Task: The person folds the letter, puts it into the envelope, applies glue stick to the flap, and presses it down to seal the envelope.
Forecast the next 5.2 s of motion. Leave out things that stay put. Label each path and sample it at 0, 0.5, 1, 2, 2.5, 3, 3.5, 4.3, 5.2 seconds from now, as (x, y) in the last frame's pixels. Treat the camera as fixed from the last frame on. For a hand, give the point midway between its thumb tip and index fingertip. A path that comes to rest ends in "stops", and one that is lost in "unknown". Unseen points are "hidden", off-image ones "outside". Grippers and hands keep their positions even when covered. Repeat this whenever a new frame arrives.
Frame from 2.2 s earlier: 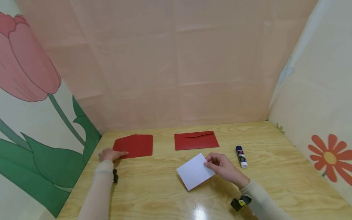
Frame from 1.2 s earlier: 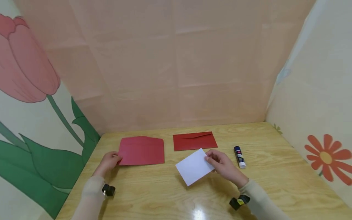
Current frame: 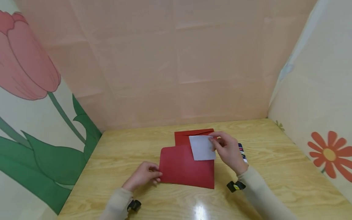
folded white letter: (202, 148) (201, 142) (203, 153) (202, 151) (199, 157) (188, 163) hidden hidden hidden
red envelope: (187, 167) (188, 162) (194, 178) (192, 175) (194, 174) (195, 172) (195, 173) (193, 175) (195, 170)
left hand: (169, 174) (173, 173) (176, 172) (175, 175) (176, 175) (179, 173) (179, 173) (178, 175) (186, 186)
right hand: (216, 139) (217, 136) (216, 143) (213, 144) (206, 148) (198, 164) (197, 168) (205, 172) (244, 148)

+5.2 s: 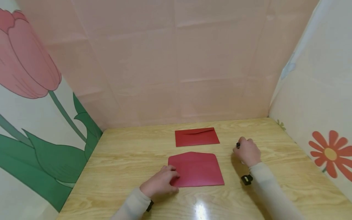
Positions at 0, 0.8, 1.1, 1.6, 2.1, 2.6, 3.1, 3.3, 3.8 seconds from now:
glue stick: (241, 152) (241, 151) (230, 149) (199, 159) (190, 168) (191, 171) (190, 172) (190, 171) (189, 175)
dark blue glue stick cap: (238, 145) (238, 144) (228, 140) (201, 149) (193, 156) (193, 157) (194, 158) (194, 157) (198, 148)
left hand: (186, 184) (186, 183) (188, 179) (198, 162) (200, 169) (200, 173) (199, 173) (199, 171) (198, 175)
right hand: (244, 147) (245, 148) (235, 142) (205, 153) (196, 160) (197, 161) (198, 160) (199, 159) (206, 148)

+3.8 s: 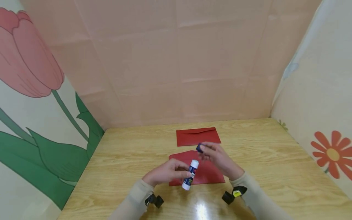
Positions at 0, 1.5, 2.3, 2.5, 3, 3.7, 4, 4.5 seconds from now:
glue stick: (190, 175) (186, 168) (195, 154) (187, 152) (172, 154) (177, 156) (173, 157) (184, 155)
dark blue glue stick cap: (200, 148) hidden (235, 155) stops
left hand: (199, 174) (194, 169) (188, 183) (189, 186) stops
right hand: (207, 148) (218, 156) (201, 148) (192, 147) (175, 151) (180, 155) (176, 157) (185, 155)

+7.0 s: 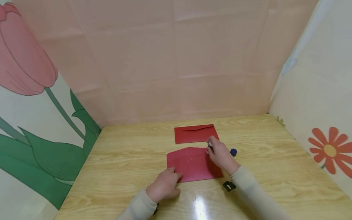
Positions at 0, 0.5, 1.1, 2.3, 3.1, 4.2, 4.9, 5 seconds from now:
glue stick: (210, 147) (209, 148) (211, 151) (231, 136) (239, 140) stops
left hand: (188, 183) (188, 183) (187, 183) (187, 182) (182, 166) (180, 161) (184, 164) (186, 166)
right hand: (212, 147) (211, 148) (216, 149) (234, 134) (245, 138) (212, 153) (212, 160) (210, 162)

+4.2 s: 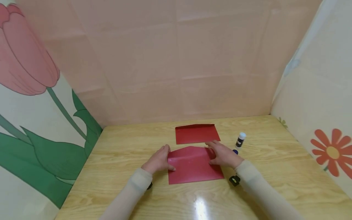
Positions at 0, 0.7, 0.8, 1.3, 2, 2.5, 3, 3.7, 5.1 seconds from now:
red envelope: (195, 166) (195, 169) (194, 170) (194, 169) (194, 169) (194, 170) (195, 169) (195, 169) (192, 175)
left hand: (180, 161) (185, 165) (186, 167) (190, 170) (190, 171) (190, 171) (193, 171) (186, 174) (187, 168)
right hand: (213, 153) (213, 161) (211, 163) (202, 167) (204, 169) (210, 165) (206, 163) (213, 158) (207, 165)

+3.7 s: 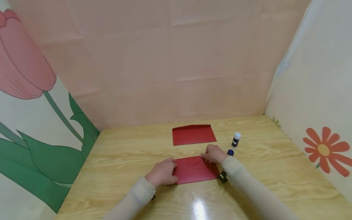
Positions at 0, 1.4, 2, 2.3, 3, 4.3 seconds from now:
red envelope: (193, 169) (189, 175) (190, 176) (189, 167) (188, 158) (187, 182)
left hand: (183, 174) (184, 168) (183, 168) (182, 158) (177, 148) (190, 175)
right hand: (209, 158) (204, 165) (202, 167) (204, 157) (208, 144) (194, 172)

